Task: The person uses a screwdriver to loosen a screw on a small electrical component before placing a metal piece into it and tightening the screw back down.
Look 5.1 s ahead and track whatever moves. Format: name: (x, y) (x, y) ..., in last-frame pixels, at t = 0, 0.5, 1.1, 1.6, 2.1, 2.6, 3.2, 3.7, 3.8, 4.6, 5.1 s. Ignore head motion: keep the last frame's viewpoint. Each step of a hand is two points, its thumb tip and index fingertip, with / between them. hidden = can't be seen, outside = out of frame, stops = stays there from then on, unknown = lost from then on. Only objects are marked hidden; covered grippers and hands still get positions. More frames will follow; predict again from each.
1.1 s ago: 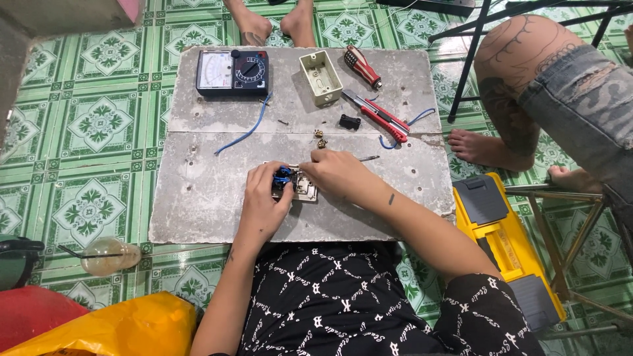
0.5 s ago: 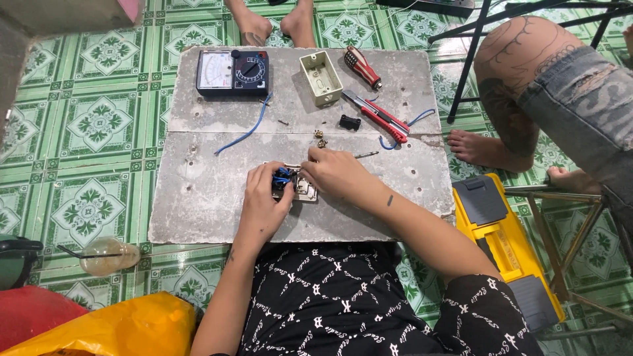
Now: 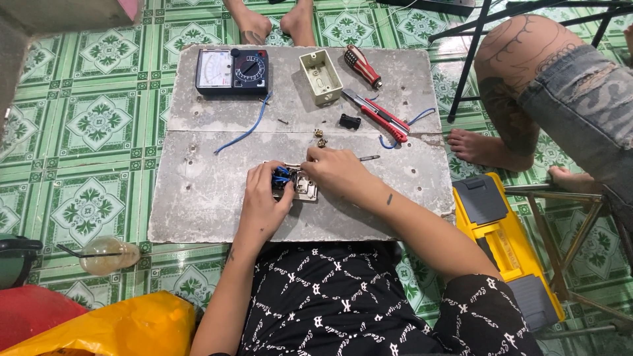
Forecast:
right hand: (309, 173)/(310, 173) (305, 175)/(307, 171) (310, 171)/(307, 156) (312, 174)/(310, 171) (313, 175)/(307, 172) (310, 175)/(309, 171) (315, 175)/(305, 173) (308, 175)/(303, 173) (308, 174)/(302, 171) (310, 173)/(313, 170) (308, 177)/(310, 174)

